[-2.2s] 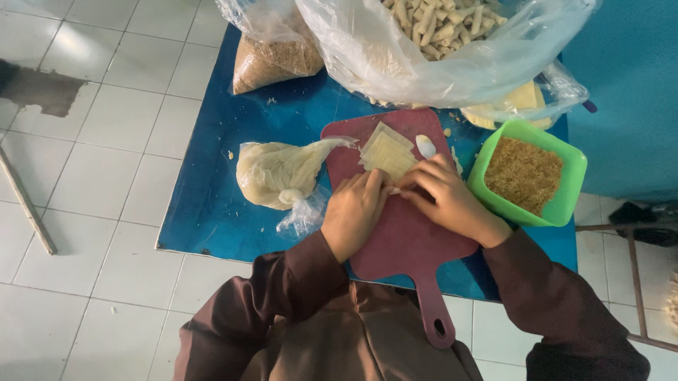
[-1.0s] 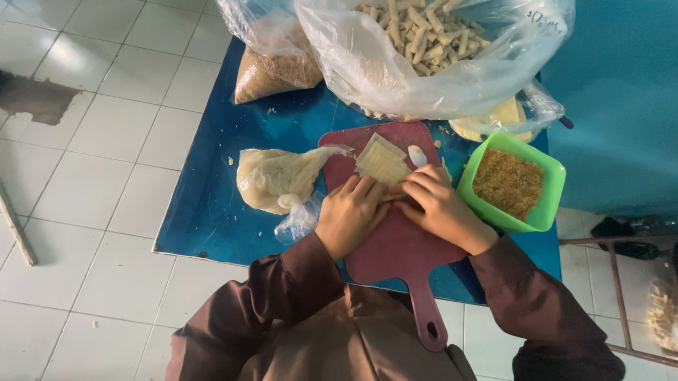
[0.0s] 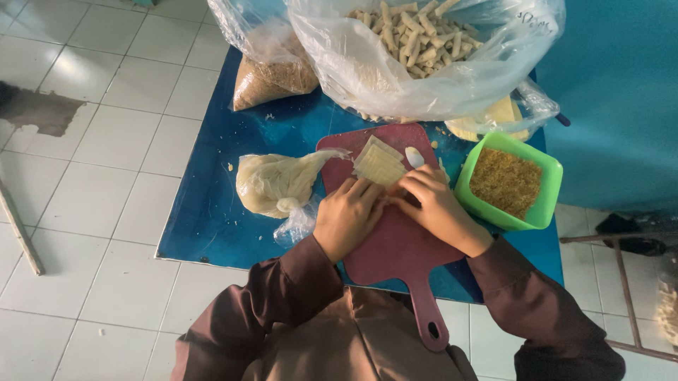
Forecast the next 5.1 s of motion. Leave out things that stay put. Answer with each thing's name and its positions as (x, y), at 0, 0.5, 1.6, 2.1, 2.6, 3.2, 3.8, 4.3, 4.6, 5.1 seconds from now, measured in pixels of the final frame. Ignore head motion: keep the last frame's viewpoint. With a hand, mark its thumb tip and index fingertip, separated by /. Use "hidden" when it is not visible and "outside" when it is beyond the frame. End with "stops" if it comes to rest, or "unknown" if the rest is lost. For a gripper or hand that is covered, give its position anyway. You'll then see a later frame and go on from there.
thin pale spring roll wrapper: (390, 196) (388, 196) (386, 189) (385, 185) (382, 177) (398, 155) hidden hidden hidden hidden
left hand: (383, 203)/(381, 194) (383, 200)/(382, 190) (378, 196)/(377, 183) (373, 199)/(381, 181) (370, 198)/(372, 179) (378, 209)/(380, 199) (366, 197)/(359, 193) (367, 198)/(359, 195) (373, 195)/(366, 189) (369, 196)/(366, 183)
right hand: (396, 203)/(398, 191) (395, 202)/(395, 193) (398, 194)/(394, 185) (395, 192)/(390, 183) (401, 194)/(391, 181) (404, 164)/(407, 152) (496, 168)/(497, 168) (490, 184)/(484, 177) (502, 179)/(504, 173) (391, 186)/(390, 181)

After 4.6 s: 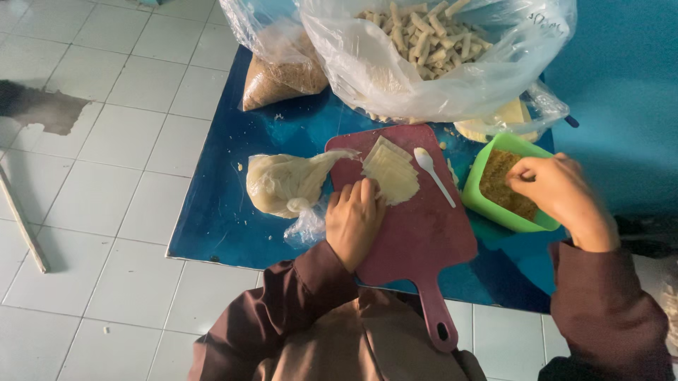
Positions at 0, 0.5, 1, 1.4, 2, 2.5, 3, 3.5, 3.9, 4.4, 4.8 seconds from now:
left hand: (381, 196)/(373, 190) (376, 196)/(374, 183) (379, 197)/(373, 192) (384, 192)/(379, 190) (382, 199)/(385, 185) (384, 203)/(390, 188) (378, 214)/(389, 194) (378, 216)/(392, 194) (378, 216)/(392, 194) (378, 216)/(392, 190) (383, 213)/(398, 196)
right hand: (509, 180)/(511, 175) (398, 186)/(397, 182) (397, 195)/(394, 185) (398, 190)/(396, 184) (408, 183)/(410, 177) (414, 191)/(419, 183) (413, 190)/(419, 182) (403, 191)/(404, 183) (405, 191)/(406, 179) (406, 196)/(400, 188) (406, 198)/(397, 189)

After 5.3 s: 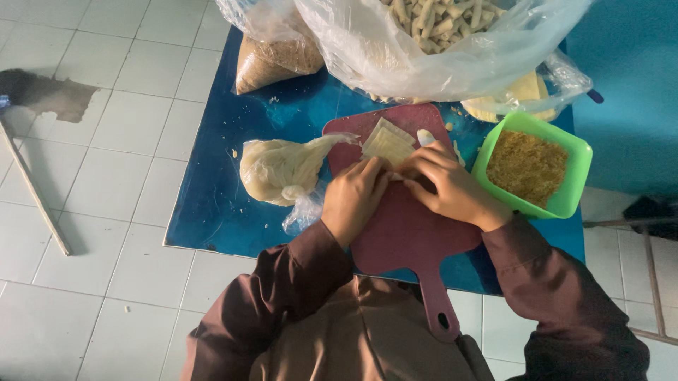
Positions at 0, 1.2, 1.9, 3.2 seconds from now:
right hand: (407, 183)/(401, 172) (414, 170)/(406, 163) (409, 183)/(405, 168) (408, 176)/(407, 167)

